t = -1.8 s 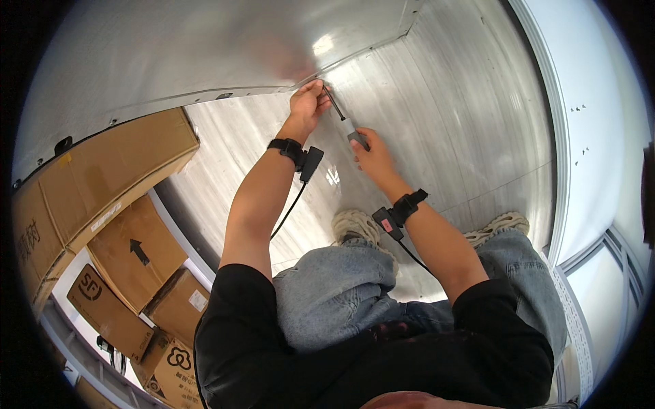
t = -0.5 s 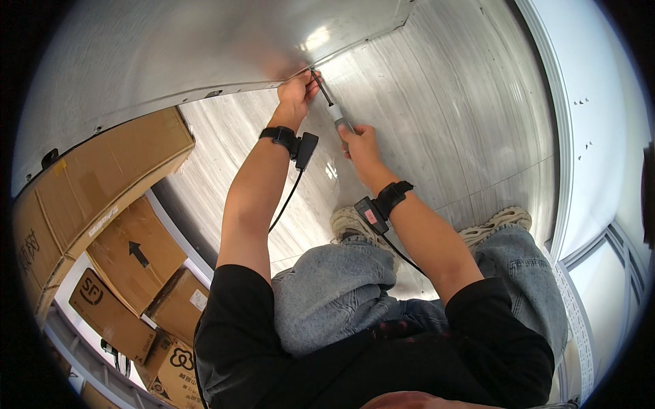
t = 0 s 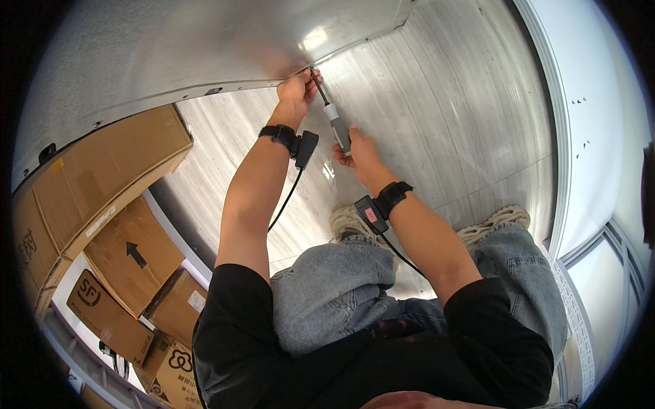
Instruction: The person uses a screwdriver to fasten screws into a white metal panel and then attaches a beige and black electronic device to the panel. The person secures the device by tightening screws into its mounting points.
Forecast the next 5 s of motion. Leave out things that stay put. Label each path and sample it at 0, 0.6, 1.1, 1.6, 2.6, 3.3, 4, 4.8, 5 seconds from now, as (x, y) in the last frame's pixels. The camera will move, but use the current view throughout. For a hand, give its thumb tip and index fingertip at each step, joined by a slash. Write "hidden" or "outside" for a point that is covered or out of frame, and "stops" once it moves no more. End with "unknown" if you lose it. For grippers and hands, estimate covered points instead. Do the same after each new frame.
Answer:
grey and white screwdriver: (332, 111) (332, 111) (331, 111) (332, 110) (332, 110) (334, 108) (335, 108) (454, 77) (573, 83)
left hand: (307, 70)/(312, 69) (306, 71)/(313, 70) (306, 71)/(314, 70) (306, 71)/(313, 70) (306, 71)/(314, 71) (306, 71)/(313, 71) (307, 73)/(314, 71) (383, 54)/(392, 60) (494, 39)/(495, 49)
right hand: (348, 123)/(341, 135) (347, 126)/(345, 136) (350, 123)/(341, 138) (348, 123)/(341, 136) (350, 123)/(343, 134) (347, 120)/(342, 132) (357, 122)/(338, 136) (472, 71)/(485, 100) (591, 87)/(589, 113)

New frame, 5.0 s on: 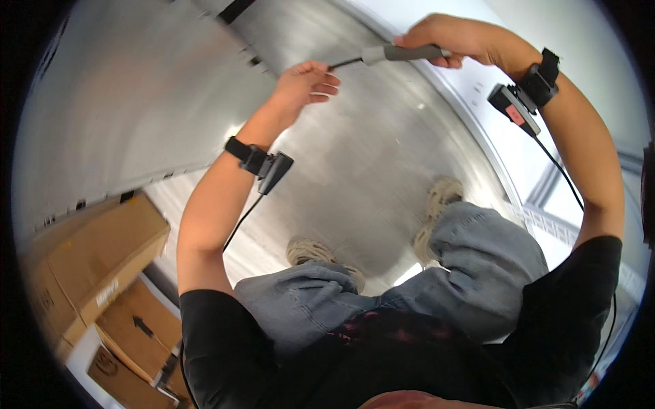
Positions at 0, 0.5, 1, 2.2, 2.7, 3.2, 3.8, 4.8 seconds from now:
grey and white screwdriver: (384, 53) (493, 106) (501, 116) (370, 61) (300, 75) (289, 100) (283, 95) (277, 95)
small metal screw: hidden hidden hidden (285, 67) (253, 70) (242, 60) (239, 56) (236, 55)
left hand: (324, 65)/(332, 71) (455, 69)/(452, 67) (461, 85)/(459, 82) (274, 65)/(284, 66) (242, 67)/(250, 68) (238, 60)/(246, 58) (235, 62)/(241, 59) (234, 61)/(241, 58)
right hand: (397, 43)/(419, 63) (506, 115)/(498, 118) (511, 127)/(502, 129) (404, 70)/(397, 55) (333, 91)/(323, 66) (306, 127)/(308, 103) (298, 122)/(301, 100) (293, 113)/(293, 103)

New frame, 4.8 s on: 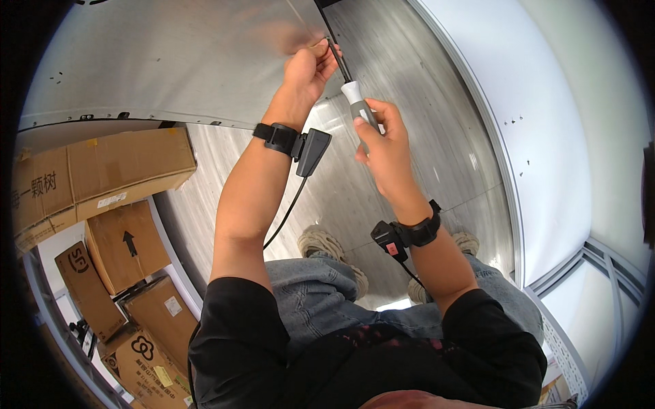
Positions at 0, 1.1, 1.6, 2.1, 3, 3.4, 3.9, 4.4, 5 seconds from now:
grey and white screwdriver: (353, 94) (354, 97) (354, 96) (358, 92) (478, 129) (523, 188) (515, 179) (391, 129) (371, 128)
small metal screw: hidden hidden hidden hidden hidden hidden hidden (367, 76) (336, 79)
left hand: (322, 42)/(330, 42) (323, 43)/(330, 43) (322, 43)/(330, 43) (322, 43)/(328, 43) (451, 92)/(450, 92) (522, 163)/(529, 156) (518, 145)/(517, 144) (359, 70)/(364, 73) (331, 74)/(336, 75)
right hand: (361, 118)/(364, 107) (379, 108)/(359, 121) (375, 105)/(357, 117) (385, 105)/(367, 112) (480, 149)/(474, 146) (517, 199)/(515, 197) (507, 194)/(507, 190) (399, 150)/(400, 143) (381, 147)/(382, 141)

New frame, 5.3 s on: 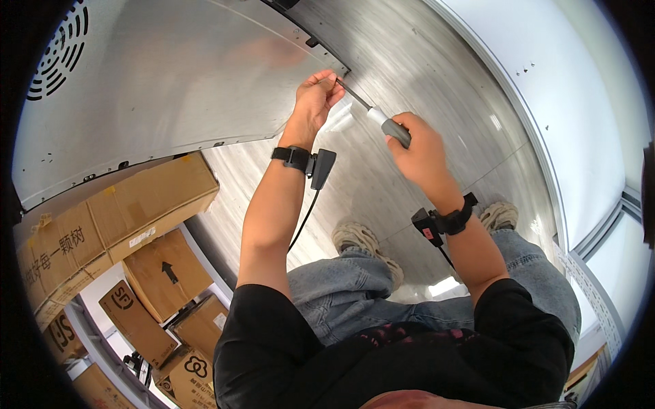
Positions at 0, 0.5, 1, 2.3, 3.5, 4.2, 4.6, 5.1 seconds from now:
grey and white screwdriver: (378, 116) (362, 107) (359, 103) (357, 98) (358, 97) (361, 101) (438, 98) (533, 154)
small metal screw: (336, 78) (329, 62) (326, 56) (325, 54) (324, 55) (326, 58) hidden hidden
left hand: (330, 73)/(333, 73) (324, 60)/(331, 60) (320, 58)/(326, 57) (322, 59)/(329, 56) (320, 59)/(327, 57) (320, 61)/(326, 59) (416, 58)/(424, 60) (539, 123)/(532, 113)
right hand: (390, 135)/(395, 123) (369, 128)/(374, 118) (365, 124)/(372, 115) (373, 108)/(375, 111) (381, 107)/(371, 122) (385, 117)/(373, 128) (445, 121)/(436, 117) (522, 174)/(522, 166)

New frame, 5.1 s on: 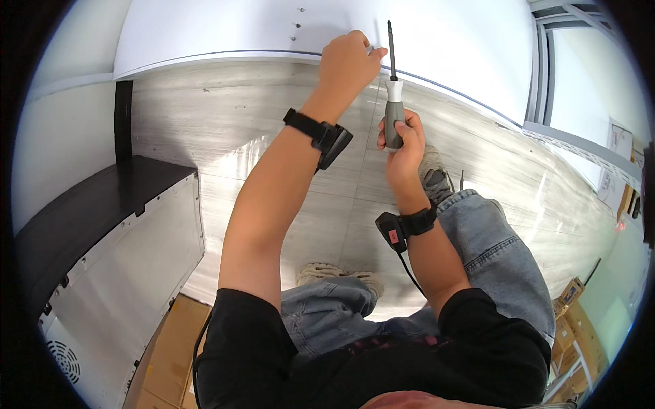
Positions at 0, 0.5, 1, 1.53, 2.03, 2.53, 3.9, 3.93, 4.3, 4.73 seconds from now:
grey and white screwdriver: (394, 91) (350, 103) (252, 188) (241, 197) (243, 192) (241, 182) (239, 179) (240, 178) (239, 180) (234, 182)
small metal screw: hidden hidden (208, 179) (197, 188) (207, 179) (201, 170) stops
left hand: (377, 51)/(363, 48) (313, 68)/(312, 69) (194, 173)/(200, 170) (191, 190)/(195, 187) (202, 181)/(208, 177) (201, 171)/(204, 166) stops
right hand: (398, 123)/(392, 113) (362, 134)/(356, 125) (273, 195)/(270, 188) (262, 200)/(260, 197) (261, 198)/(260, 183) (255, 194)/(260, 182) (252, 186)/(260, 170) (254, 187)/(261, 173) (247, 185)/(259, 177) (245, 178)/(255, 187)

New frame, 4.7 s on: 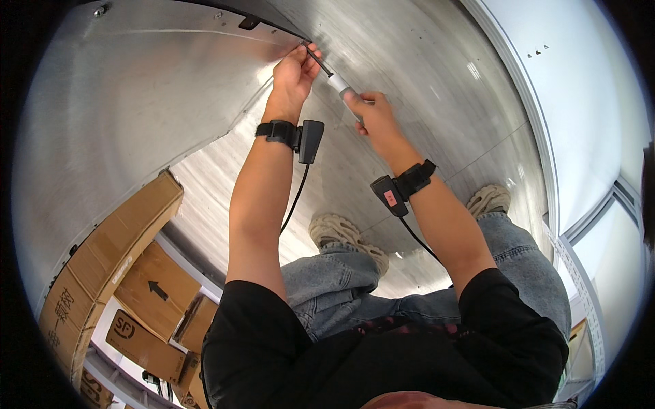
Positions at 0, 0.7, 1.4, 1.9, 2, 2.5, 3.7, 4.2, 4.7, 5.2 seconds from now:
grey and white screwdriver: (339, 84) (339, 85) (407, 79) (532, 110) (535, 113) (483, 80) (256, 178) (261, 184) (240, 189) (223, 195)
small metal screw: hidden hidden hidden hidden hidden outside (211, 147) (221, 137) (191, 134) (175, 131)
left hand: (300, 48)/(307, 45) (304, 51)/(307, 45) (383, 29)/(382, 20) (524, 30)/(521, 22) (523, 33)/(518, 25) outside (204, 150)/(211, 143) (212, 138)/(221, 132) (185, 139)/(195, 128) (174, 138)/(180, 126)
right hand: (359, 90)/(354, 105) (354, 91)/(350, 104) (414, 99)/(414, 95) (526, 128)/(523, 125) (529, 131)/(526, 128) (495, 110)/(487, 102) (288, 191)/(285, 178) (285, 200)/(284, 188) (253, 210)/(263, 194) (234, 213)/(247, 200)

